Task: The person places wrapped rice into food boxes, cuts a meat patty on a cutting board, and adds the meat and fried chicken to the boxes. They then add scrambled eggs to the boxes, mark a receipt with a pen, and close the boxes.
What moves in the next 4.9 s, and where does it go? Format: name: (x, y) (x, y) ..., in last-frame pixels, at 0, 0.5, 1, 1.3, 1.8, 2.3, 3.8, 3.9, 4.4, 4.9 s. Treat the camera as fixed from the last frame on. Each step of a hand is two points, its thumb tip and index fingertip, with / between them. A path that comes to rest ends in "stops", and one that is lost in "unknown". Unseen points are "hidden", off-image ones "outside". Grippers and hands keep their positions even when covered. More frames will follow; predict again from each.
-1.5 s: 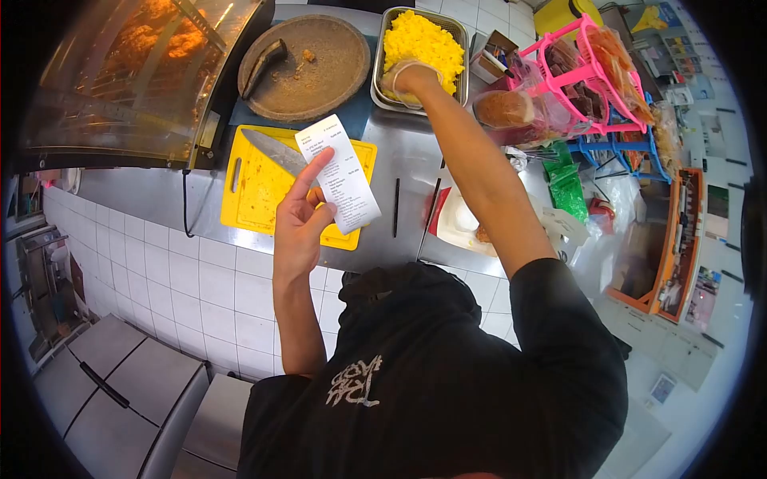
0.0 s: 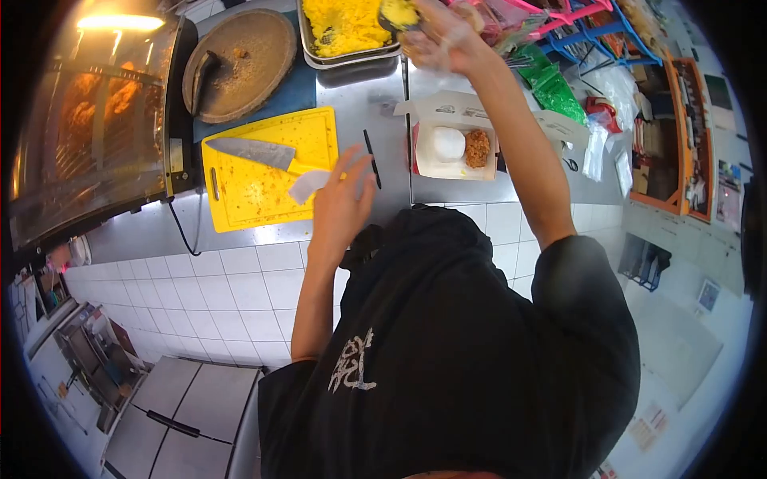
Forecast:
white paper receipt: (309, 184) (398, 150) (361, 262) (357, 275) (371, 243) (313, 140) (441, 194) (451, 189) (497, 245) (598, 178)
metal food scoop: (399, 14) (476, 133) (439, 148) (448, 137) (339, 25) (328, 35) stops
paper food box with fried chicken: (455, 148) (455, 148) (455, 148) (455, 148) (455, 148) (455, 148) (510, 145) (518, 142) (585, 146) (585, 146)
paper food box with sliced meat: (528, 155) (528, 155) (528, 155) (528, 155) (528, 155) (528, 155) (549, 147) (561, 144) (573, 146) (573, 146)
black-handled scissors: (569, 162) (569, 162) (569, 162) (569, 162) (569, 162) (569, 162) (569, 162) (569, 162) (561, 175) (587, 159)
portion of scrambled egg: (399, 11) (460, 132) (419, 157) (419, 157) (419, 157) (419, 157) (419, 157) (419, 157) (419, 157) hidden
left hand: (371, 176)/(368, 157) (430, 165)/(429, 151) (360, 218)/(346, 205) (358, 235)/(352, 226) (383, 202)/(379, 179) (325, 90)/(335, 72) (459, 145)/(435, 137) (466, 147)/(440, 137) (502, 218)/(492, 215) (605, 197)/(589, 137)
right hand: outside/(405, 20) (483, 141)/(485, 130) (449, 170)/(453, 135) (463, 154)/(454, 143) (329, 27)/(344, 18) (303, 47)/(321, 22) (567, 152)/(564, 145) (571, 157)/(576, 147) (570, 183)/(581, 168) (598, 164)/(603, 154)

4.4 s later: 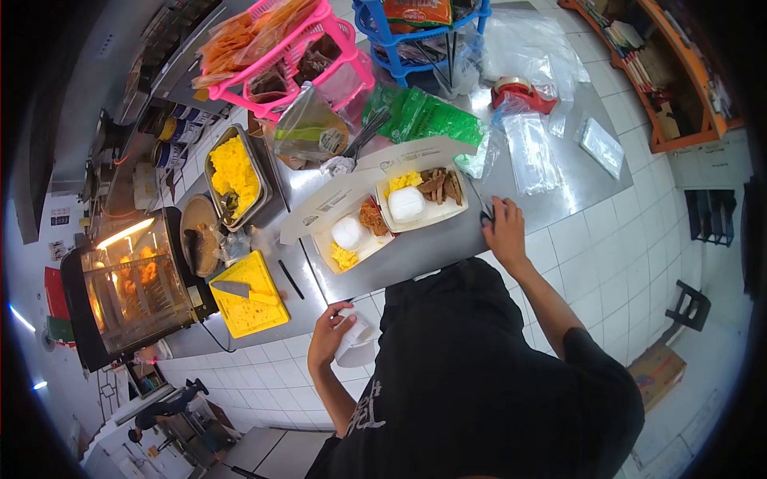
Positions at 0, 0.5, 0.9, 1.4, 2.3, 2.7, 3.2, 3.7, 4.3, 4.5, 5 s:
white paper receipt: (356, 338) (344, 273) (326, 250) (318, 256) (307, 253) (305, 254) (327, 269) (309, 297) (299, 301) (301, 300) (312, 301)
black-handled scissors: (485, 212) (500, 179) (503, 187) (507, 196) stops
left hand: (353, 314)/(353, 311) (359, 292)/(319, 232) (353, 281)/(287, 206) (335, 296)/(276, 216) (310, 295)/(268, 210) (317, 292)/(267, 217) (331, 302)/(306, 240) (321, 328)/(281, 274) (313, 329)/(266, 279) (315, 328)/(268, 277) (325, 327)/(280, 280)
right hand: (488, 222)/(495, 196) (501, 184)/(500, 166) (446, 180)/(443, 182) (419, 215)/(416, 218) (464, 276)/(451, 271) (467, 238)/(461, 240) (442, 93)/(438, 95) (389, 45)/(377, 31) (380, 34)/(375, 23) (385, 37)/(381, 26) (394, 44)/(392, 30)

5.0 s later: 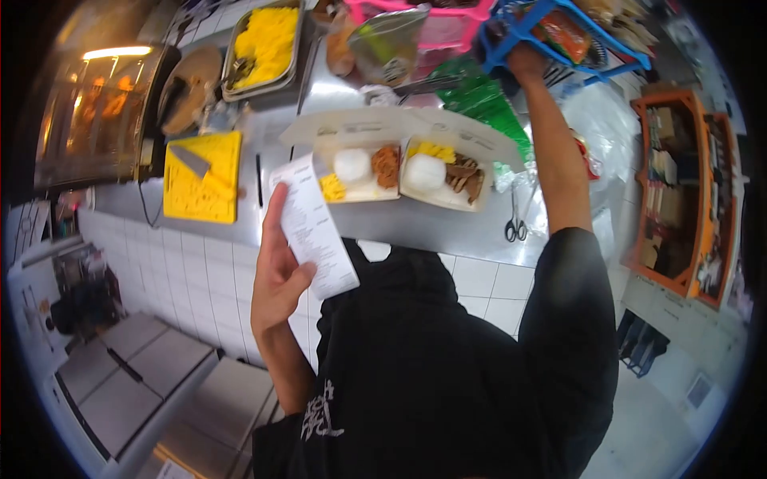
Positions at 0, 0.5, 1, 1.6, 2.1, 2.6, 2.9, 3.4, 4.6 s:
white paper receipt: (314, 228) (314, 236) (309, 243) (299, 228) (299, 236) (293, 236) (307, 213) (324, 219) (322, 180)
green sauce packet: hidden hidden hidden (526, 111) (438, 193) stops
green sauce packet: hidden hidden hidden (557, 155) (499, 182) (364, 188) stops
left hand: (317, 267)/(283, 182) (309, 270)/(280, 187) (305, 275)/(284, 197) (292, 264)/(274, 191) (294, 266)/(276, 198) (287, 261)/(276, 209) (302, 225)/(300, 193) (317, 218)/(306, 197) (330, 217)/(314, 199)
right hand: (510, 36)/(517, 25) (513, 23)/(518, 7) (512, 33)/(518, 15) (544, 140)/(540, 135) (487, 185)/(482, 171) (422, 169)/(420, 156) (419, 226)/(420, 217) (346, 232)/(344, 219) (245, 194)/(257, 189)

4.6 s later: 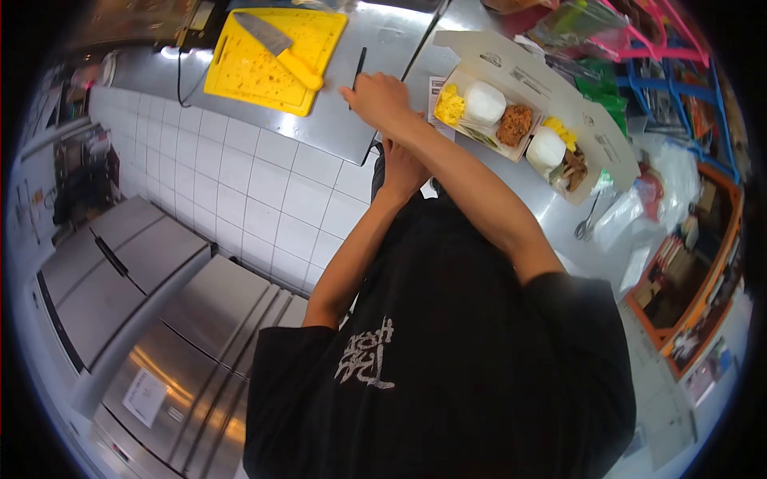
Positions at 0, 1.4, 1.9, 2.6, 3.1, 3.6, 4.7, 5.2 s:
white paper receipt: (436, 105) (439, 143) stops
black pen: (358, 72) (465, 154) (467, 156) (475, 165) (472, 171) stops
left hand: (442, 151)/(432, 124) (424, 147)/(428, 102) (424, 143)/(426, 101) (424, 143)/(426, 101) (423, 141)/(425, 100) (425, 142)/(428, 98) (428, 139)/(430, 96) (428, 137)/(427, 92)
right hand: (347, 88)/(361, 88) (447, 137)/(452, 133) (449, 142)/(454, 139) (453, 149)/(457, 146) (450, 154)/(453, 152) (441, 157)/(445, 155) (449, 155)/(451, 147) (450, 160)/(453, 156)

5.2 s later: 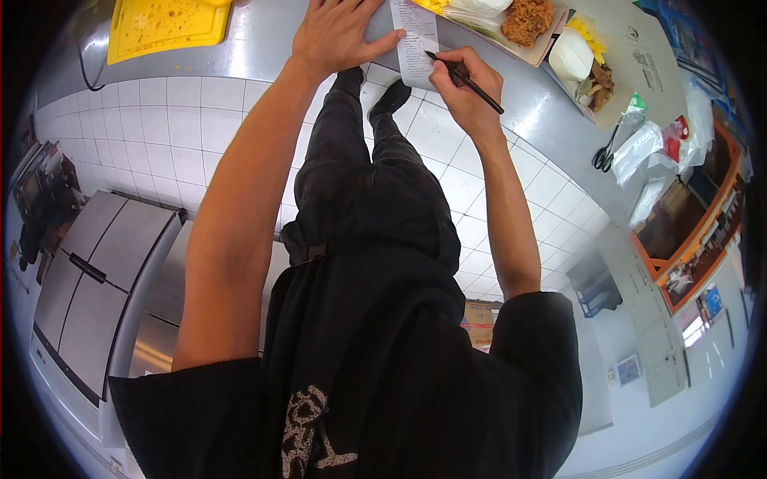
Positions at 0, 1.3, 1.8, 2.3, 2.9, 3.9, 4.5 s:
black pen: (465, 81) (485, 74) (509, 101) outside hidden hidden outside
right hand: (437, 62)/(442, 56) (451, 53)/(455, 48) (495, 94)/(496, 86) outside (454, 145)/(462, 145) (431, 161)/(424, 157) (415, 158)/(408, 148)

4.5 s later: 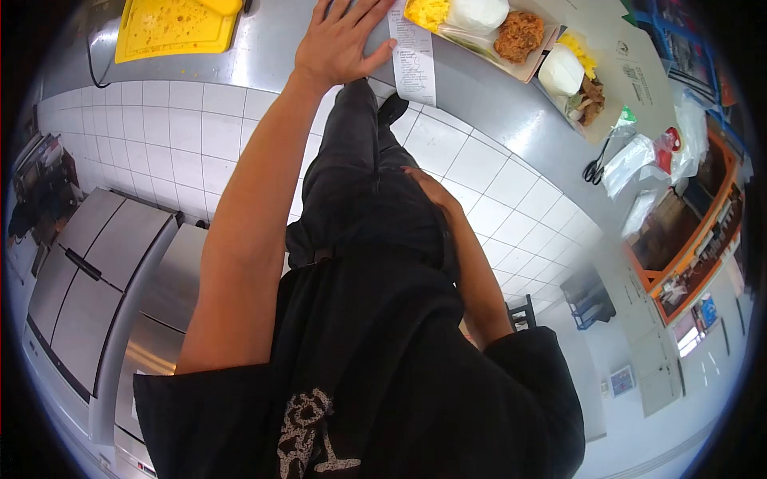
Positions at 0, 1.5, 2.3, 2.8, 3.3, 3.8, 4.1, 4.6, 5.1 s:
white paper receipt: (413, 55) (413, 55) (413, 55) (413, 55) (413, 55) (413, 55) (413, 55) (407, 40) (410, 30)
paper food box with fried chicken: (484, 24) (484, 24) (484, 24) (484, 24) (484, 24) (484, 24) (484, 24) (482, 5) (484, 6)
paper food box with sliced meat: (573, 83) (587, 149) (581, 146) (583, 148) (568, 134) (565, 124) stops
left hand: (390, 40)/outside (628, 122)/(630, 99) (617, 95)/(603, 78) (622, 117)/(614, 87) (562, 171)/(561, 166) (515, 139)/(514, 125) (453, 87)/(428, 52) (462, 101)/(428, 62) (466, 104)/(431, 60)
right hand: (409, 170)/(403, 160) (607, 177)/(611, 171) (637, 151)/(647, 147) (654, 140)/(654, 131) (649, 175)/(643, 160) (646, 181)/(650, 173) (542, 133)/(545, 116) (466, 33)/(471, 26) (510, 103)/(511, 92)

